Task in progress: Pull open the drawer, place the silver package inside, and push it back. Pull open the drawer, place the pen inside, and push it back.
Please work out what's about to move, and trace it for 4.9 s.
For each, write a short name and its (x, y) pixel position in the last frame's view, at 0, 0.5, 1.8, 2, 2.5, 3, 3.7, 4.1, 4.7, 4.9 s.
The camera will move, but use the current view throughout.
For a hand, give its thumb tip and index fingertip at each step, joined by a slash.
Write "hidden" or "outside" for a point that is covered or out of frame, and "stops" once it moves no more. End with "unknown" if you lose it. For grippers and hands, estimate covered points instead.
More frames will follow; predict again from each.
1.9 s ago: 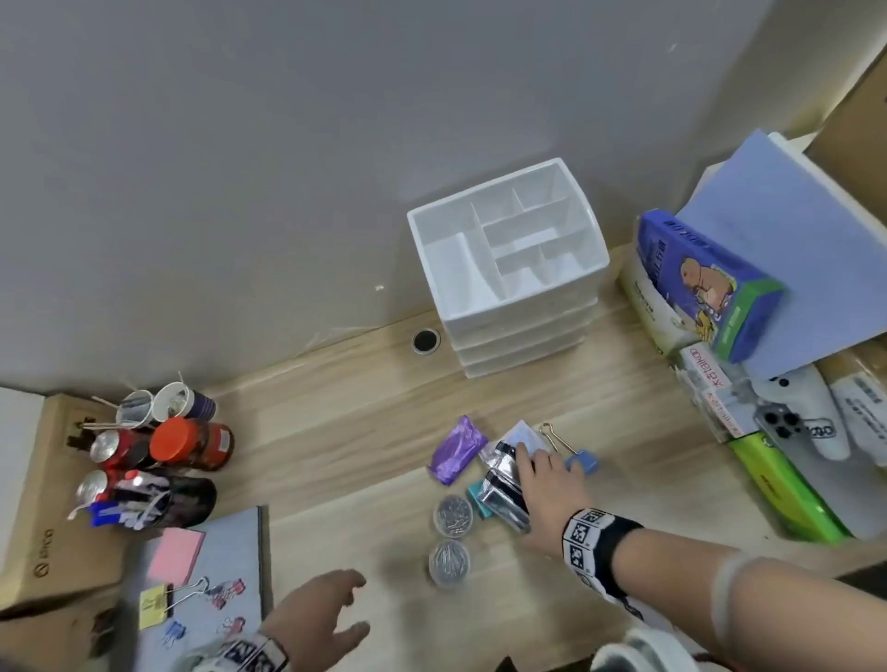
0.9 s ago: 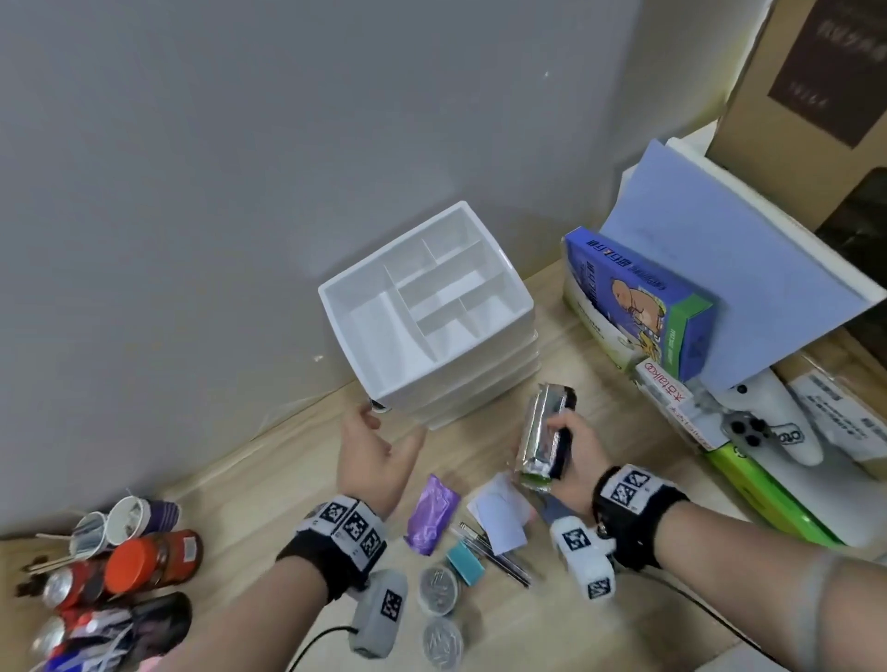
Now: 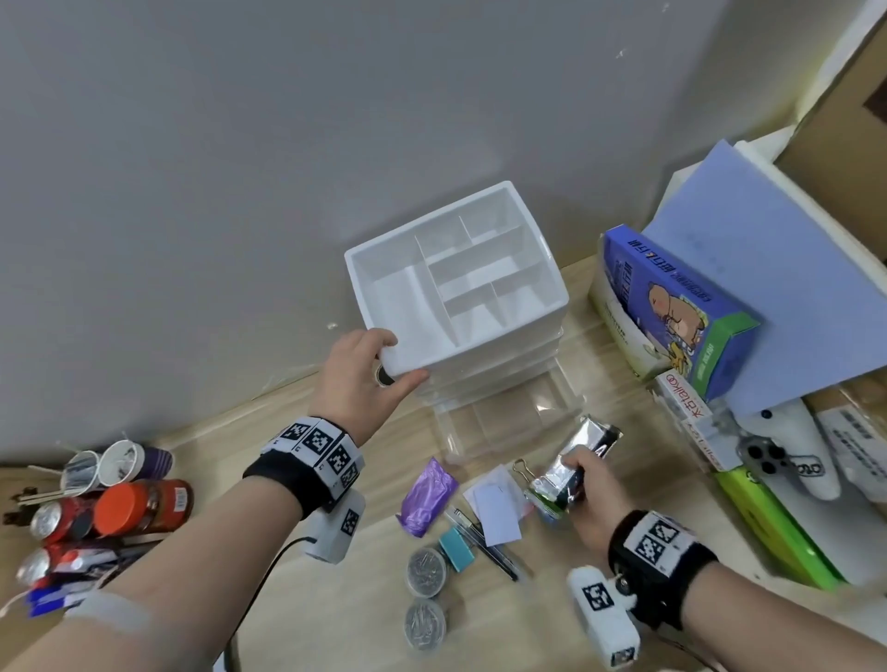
silver foil package: (575, 463) (486, 418) (501, 404) (501, 404) hidden hidden hidden hidden hidden hidden
clear plastic drawer: (507, 416) (507, 416) (508, 408) (509, 411) (496, 396) (475, 410) stops
clear plastic drawer: (499, 371) (499, 371) (499, 371) (499, 371) (499, 371) (499, 371) (499, 371) (499, 371) (503, 378) (510, 401)
black and clear pens: (486, 546) (486, 546) (486, 546) (486, 546) (486, 546) (474, 536) (496, 490) (558, 407) (538, 397) (557, 425)
round clear tub of paper clips: (427, 571) (427, 571) (427, 571) (427, 571) (427, 571) (427, 571) (428, 568) (426, 564) (414, 382) (423, 375)
round clear tub of paper clips: (425, 623) (425, 623) (425, 623) (425, 623) (425, 623) (425, 623) hidden hidden (380, 434) (389, 429)
left hand: (423, 375)/(394, 347) (423, 373)/(396, 348) (422, 372)/(391, 352) (425, 375)/(394, 355) (433, 380)/(400, 361) (412, 455)/(396, 408) (459, 602)/(430, 537) (426, 596)/(436, 543) (412, 404)/(427, 349) (422, 396)/(435, 340)
right hand: (552, 463)/(547, 460) (491, 428)/(498, 402) (493, 433)/(490, 449) (504, 433)/(501, 444) (486, 427)/(482, 400) (486, 561)/(487, 540) (502, 506)/(503, 507) (531, 406)/(531, 415) (500, 379)/(500, 391) (517, 408)/(519, 418)

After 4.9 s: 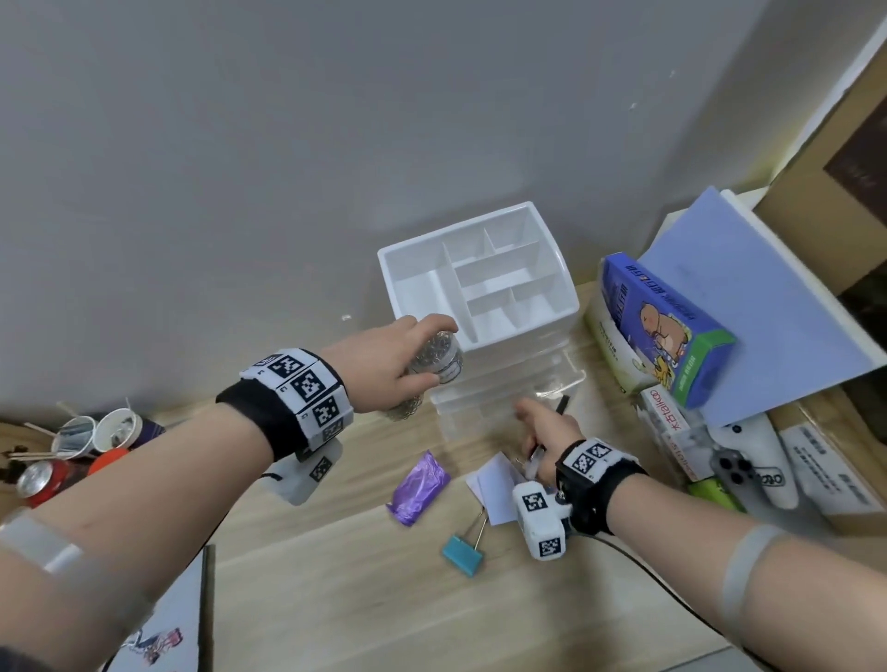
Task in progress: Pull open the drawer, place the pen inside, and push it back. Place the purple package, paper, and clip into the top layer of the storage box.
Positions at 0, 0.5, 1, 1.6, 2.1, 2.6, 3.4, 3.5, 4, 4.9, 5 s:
clear plastic drawer: (507, 400) (505, 398) (505, 398) (498, 382) (489, 373) stops
clear plastic drawer: (509, 358) (509, 358) (509, 358) (509, 358) (502, 354) (508, 389) (513, 393) (505, 383) (490, 351) stops
black and clear pens: (549, 427) (496, 393) (483, 408) (492, 388) hidden hidden hidden hidden hidden hidden hidden
round clear tub of paper clips: (438, 358) (442, 354) (442, 356) (438, 336) (437, 336) (437, 334) (518, 373) (518, 373) hidden hidden hidden
round clear tub of paper clips: (402, 405) (406, 403) (410, 404) (408, 386) (407, 385) (407, 382) (476, 391) (476, 391) hidden hidden hidden
teal binder clip: (464, 554) (464, 554) (464, 554) (464, 554) (464, 554) (464, 554) (464, 554) (464, 554) (464, 554) (471, 518) (465, 519)
blue binder clip: (546, 503) (546, 503) (546, 503) (546, 503) (546, 503) (546, 503) (546, 503) (546, 503) (546, 495) (545, 481) (535, 513)
left hand: (437, 376)/(453, 328) (440, 373)/(455, 324) (446, 375)/(458, 326) (437, 353)/(449, 304) (436, 352)/(449, 305) (439, 351)/(453, 303) (496, 326)/(486, 312) (431, 277)/(407, 261) (397, 299)/(391, 303) (469, 564)/(461, 544) (470, 565)/(458, 540)
right hand: (514, 406)/(515, 417) (513, 400)/(511, 394) (491, 407)/(486, 398) (496, 434)/(486, 404) (486, 389)/(482, 376) (500, 428)/(496, 432) (499, 431)/(494, 432) (496, 426)/(491, 424) (487, 376)/(477, 366) (527, 498)/(553, 505) (526, 500)/(544, 507)

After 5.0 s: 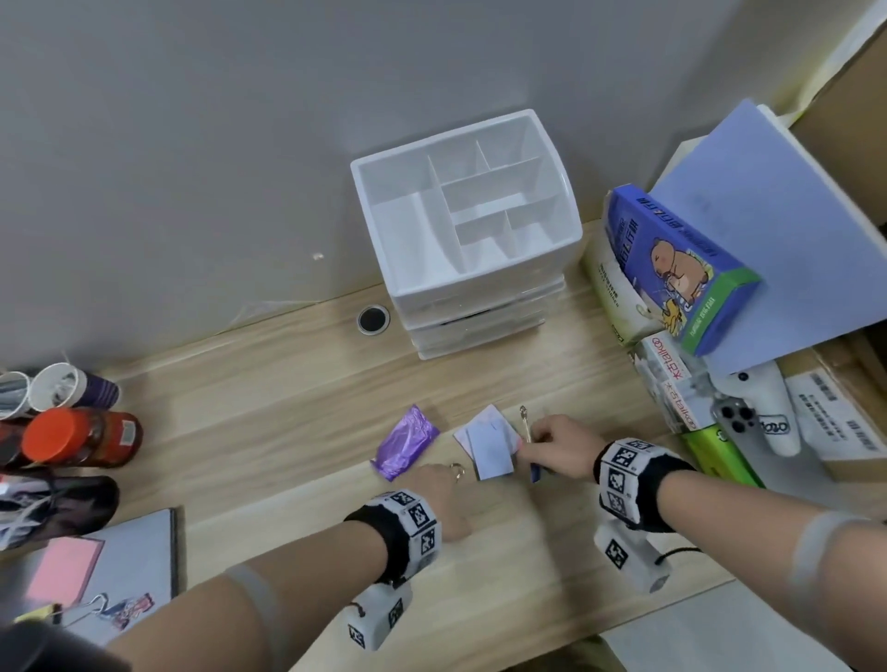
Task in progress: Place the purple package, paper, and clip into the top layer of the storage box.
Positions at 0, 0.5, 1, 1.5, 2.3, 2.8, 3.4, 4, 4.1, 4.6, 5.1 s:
purple package: (405, 442) (405, 442) (420, 428) (419, 399) (445, 104) (462, 120) stops
small pale paper notes: (488, 442) (488, 442) (483, 440) (481, 464) (527, 210) (462, 165) (417, 238) (429, 258) (428, 259) (428, 255) (434, 266)
teal binder clip: (456, 474) (499, 454) (499, 423) (485, 439) (569, 243) (519, 188) (439, 171) (485, 179) (484, 178) (460, 192) (478, 188)
blue binder clip: (534, 467) (516, 449) (501, 449) (488, 449) (585, 250) hidden hidden (503, 181) (503, 186) (505, 131) (509, 146)
left hand: (461, 520)/(448, 495) (505, 427)/(472, 400) (423, 446)/(410, 427) (436, 427)/(419, 405) (469, 114)/(439, 103) (422, 144)/(428, 116) (398, 214)/(401, 212) (411, 252)/(411, 227) (412, 253)/(412, 228) (418, 249)/(418, 214) (477, 198)/(449, 195)
right hand: (521, 453)/(539, 459) (493, 420)/(491, 434) (486, 446)/(520, 426) (477, 459)/(486, 460) (528, 197)/(530, 194) (464, 169)/(457, 151) (427, 203)/(434, 194) (501, 108)/(496, 152) (509, 122)/(502, 151) (471, 175)/(485, 163) (503, 174)/(494, 164)

